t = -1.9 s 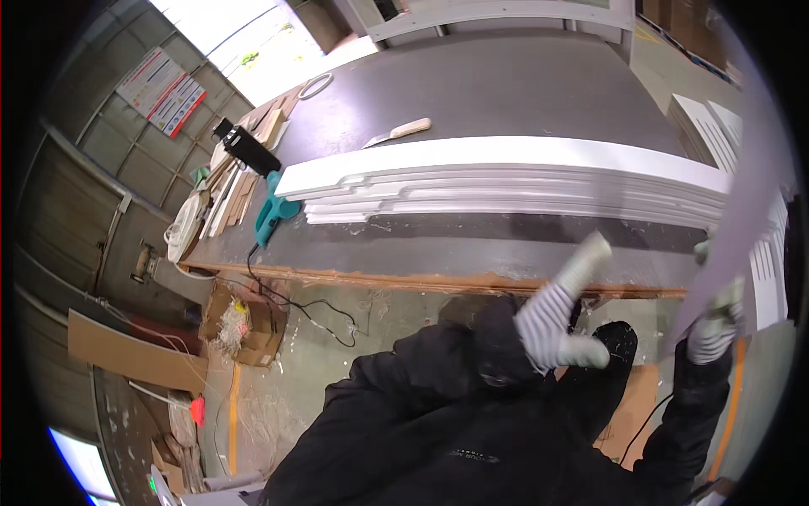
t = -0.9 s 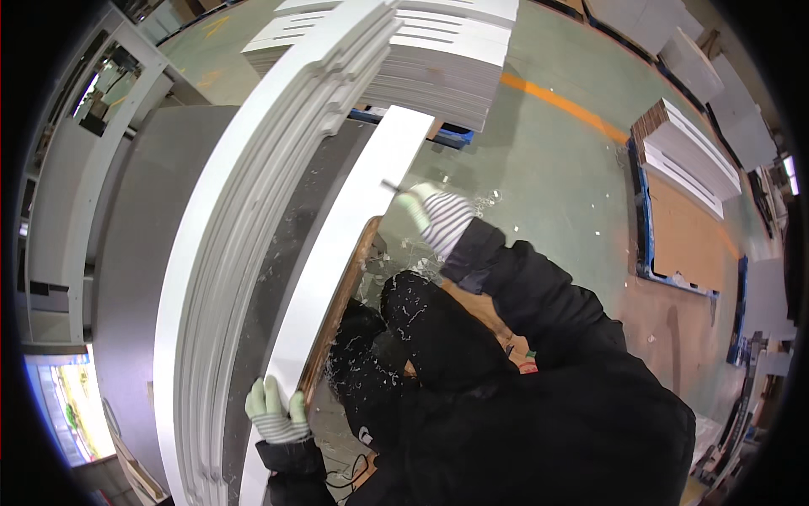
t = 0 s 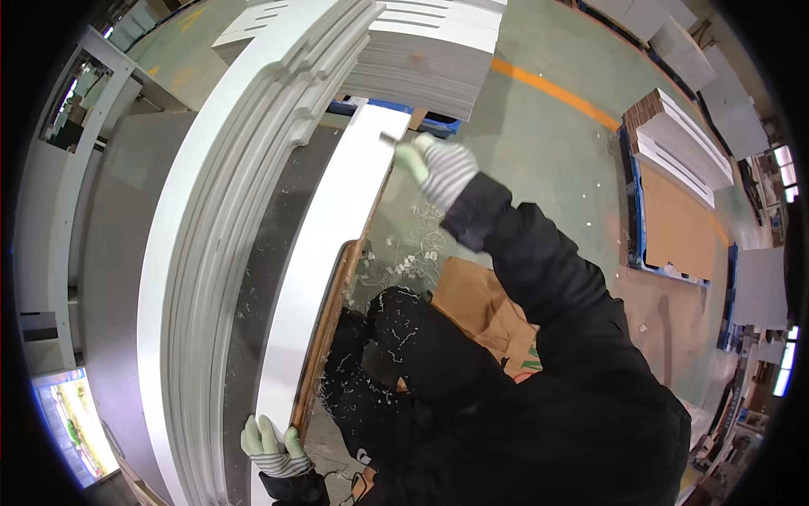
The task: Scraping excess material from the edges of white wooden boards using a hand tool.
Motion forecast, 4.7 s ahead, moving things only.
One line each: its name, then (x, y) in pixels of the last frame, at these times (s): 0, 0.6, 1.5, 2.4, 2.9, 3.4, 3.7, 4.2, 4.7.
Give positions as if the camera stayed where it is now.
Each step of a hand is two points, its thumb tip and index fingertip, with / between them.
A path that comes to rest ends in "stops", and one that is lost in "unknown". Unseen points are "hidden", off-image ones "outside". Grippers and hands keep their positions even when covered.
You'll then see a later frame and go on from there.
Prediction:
long white notched board: (307, 281) (297, 305) (296, 323) (292, 334) (310, 312) (319, 271) (321, 280) (313, 280) (310, 281)
small metal hand scraper: (393, 142) (340, 303) (350, 245) (325, 359) (314, 373) (304, 386) (365, 207) (343, 232) (333, 255)
left hand: (291, 433)/(263, 421) (290, 430)/(261, 419) (296, 424)/(263, 413) (299, 424)/(265, 413) (314, 397)/(276, 378) (314, 400)/(280, 381) (310, 425)/(272, 408) stops
right hand: (398, 136)/(415, 141) (356, 290)/(366, 280) (364, 262)/(363, 243) (344, 331)/(331, 322) (345, 322)/(349, 322) (308, 376)/(310, 357) (353, 233)/(370, 257) (337, 250)/(357, 269) (332, 280)/(339, 286)

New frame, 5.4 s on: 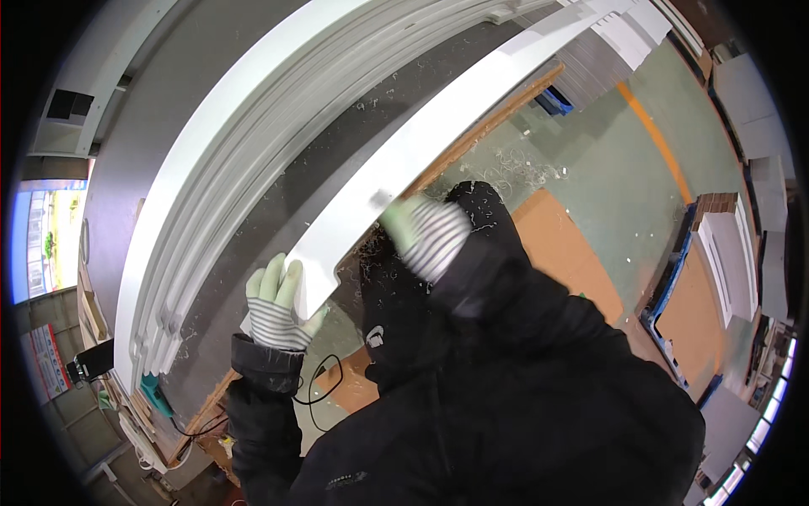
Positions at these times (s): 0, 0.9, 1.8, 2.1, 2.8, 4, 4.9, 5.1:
long white notched board: (417, 142) (441, 119) (402, 158) (416, 142) (403, 159) (444, 106) (438, 115) (427, 120)
small metal hand scraper: (384, 204) (375, 206) (356, 290) (363, 250) (343, 258) (404, 206) (378, 233) (317, 340)
left hand: (317, 312)/(293, 264) (314, 313)/(292, 266) (324, 308)/(300, 258) (317, 311)/(296, 261) (319, 302)/(299, 254) (350, 282)/(325, 230) (323, 245)/(328, 218) (320, 247)/(331, 220)
right hand: (380, 218)/(388, 213) (386, 217)/(403, 229) (359, 277)/(376, 273) (377, 254)/(395, 251) (352, 273)/(371, 268) (414, 210)/(427, 229) (347, 290)/(353, 279) (329, 333)/(334, 322)

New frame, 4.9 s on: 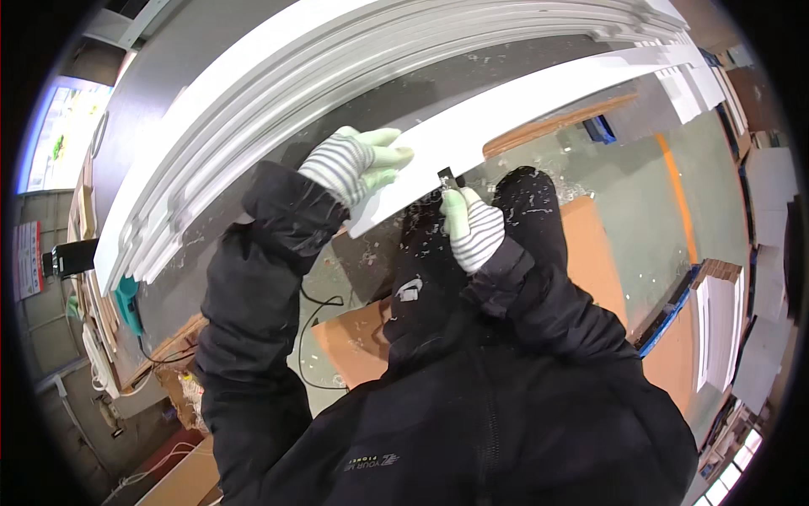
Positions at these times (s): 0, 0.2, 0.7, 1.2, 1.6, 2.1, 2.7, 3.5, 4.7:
long white notched board: (544, 92) (532, 93) (533, 92) (543, 89) (554, 88) (411, 128) (426, 133) (459, 130) (452, 135)
small metal hand scraper: (449, 181) (342, 278) (420, 210) (503, 143) (491, 132) (509, 122) (528, 112) (624, 139) (582, 85)
left hand: (393, 174)/(404, 150) (385, 177)/(406, 154) (371, 180)/(396, 157) (393, 216)/(388, 156) (345, 249)/(351, 194) (261, 285)/(223, 228) (365, 220)/(338, 170) (343, 216)/(353, 177) (342, 192)/(329, 157)
right hand: (402, 228)/(406, 221) (360, 272)/(364, 264) (374, 252)/(385, 250) (506, 164)/(508, 167) (499, 147)/(510, 155) (539, 129)/(542, 138) (533, 124)/(538, 141) (620, 146)/(610, 156) (585, 90)/(576, 102)

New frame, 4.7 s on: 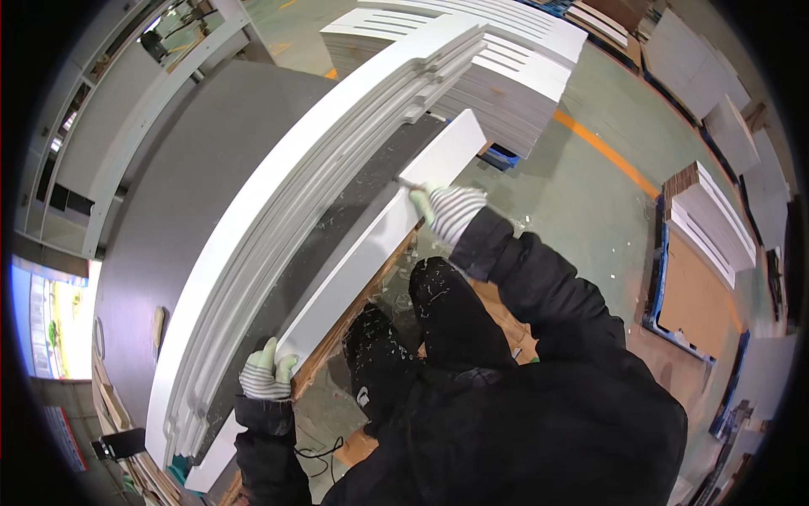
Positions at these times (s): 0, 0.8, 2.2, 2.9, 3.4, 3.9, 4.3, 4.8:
long white notched board: (348, 281) (359, 270) (345, 286) (377, 265) (391, 262) (388, 287) (393, 273) (396, 262)
small metal hand scraper: (411, 185) (500, 102) (379, 226) (453, 150) (337, 297) (367, 259) (386, 223) (362, 255)
left hand: (293, 359)/(272, 341) (291, 368)/(269, 349) (300, 350)/(282, 333) (314, 379)/(272, 350) (359, 344)/(317, 327) (347, 359)/(313, 351) (334, 374)/(297, 364) (336, 383)/(301, 376)
right hand: (410, 193)/(418, 198) (496, 108)/(504, 120) (382, 236)/(382, 238) (459, 157)/(462, 154) (350, 306)/(358, 297) (395, 262)/(378, 252) (401, 229)/(388, 212) (369, 262)/(367, 249)

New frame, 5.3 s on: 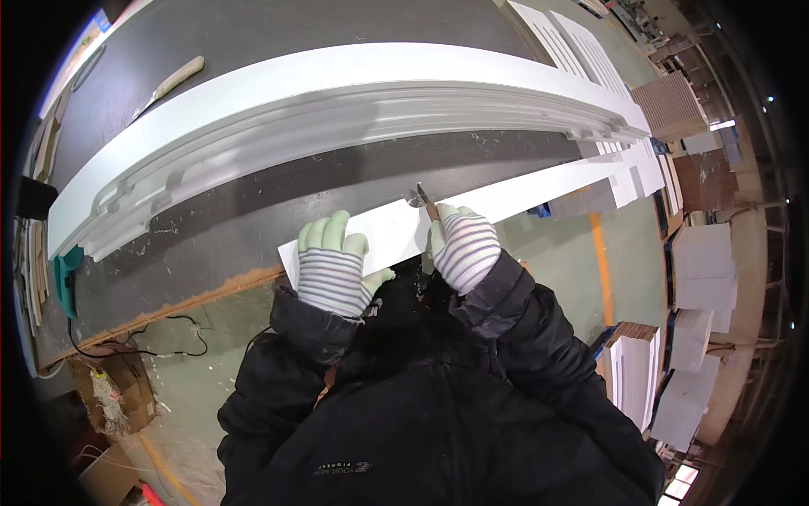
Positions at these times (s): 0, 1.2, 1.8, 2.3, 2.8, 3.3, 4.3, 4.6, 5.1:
long white notched board: (499, 200) (497, 203) (494, 193) (557, 143) (504, 76) (550, 68) stops
small metal hand scraper: (426, 204) (255, 288) (538, 215) (535, 174) (528, 115) (495, 181) (474, 165) (507, 208) (535, 265)
long white notched board: hidden hidden hidden hidden hidden (448, 62) outside (638, 69) (492, 179)
left hand: (382, 278)/(359, 249) (337, 295)/(332, 260) (277, 333)/(281, 312) (340, 239)/(382, 166) (211, 131)/(213, 80) (324, 59)/(315, 32) outside (255, 127)/outside (299, 231)/(312, 170)
right hand: (430, 225)/(433, 210) (287, 303)/(270, 278) (540, 201)/(523, 188) (558, 173)/(542, 156) (512, 121)/(502, 125) (499, 181)/(493, 176) (479, 178)/(485, 167) (502, 212)/(507, 196) (532, 276)/(534, 267)

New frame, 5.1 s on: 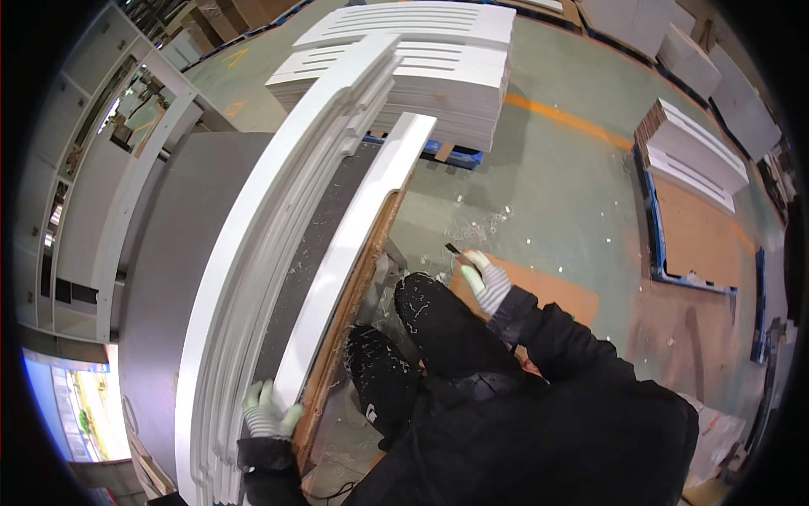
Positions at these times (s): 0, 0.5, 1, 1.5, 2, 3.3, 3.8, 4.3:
small metal hand scraper: (459, 256) (403, 178) (445, 123) (444, 128) (432, 138) (408, 172) (406, 198) (411, 201)
long white notched board: (329, 281) (356, 227) (365, 209) (365, 211) (355, 228) (346, 240) (344, 247) (341, 250)
left hand: (298, 412)/(266, 383) (320, 352)/(298, 325) (321, 358)/(296, 330) (324, 355)/(297, 326) (324, 348)/(300, 320) stops
right hand: (466, 268)/(462, 256) (418, 180)/(419, 182) (449, 131)/(455, 142) (452, 129)/(454, 146) (435, 145)/(435, 162) (415, 181)/(415, 193) (410, 219)/(412, 205) (413, 225)/(417, 209)

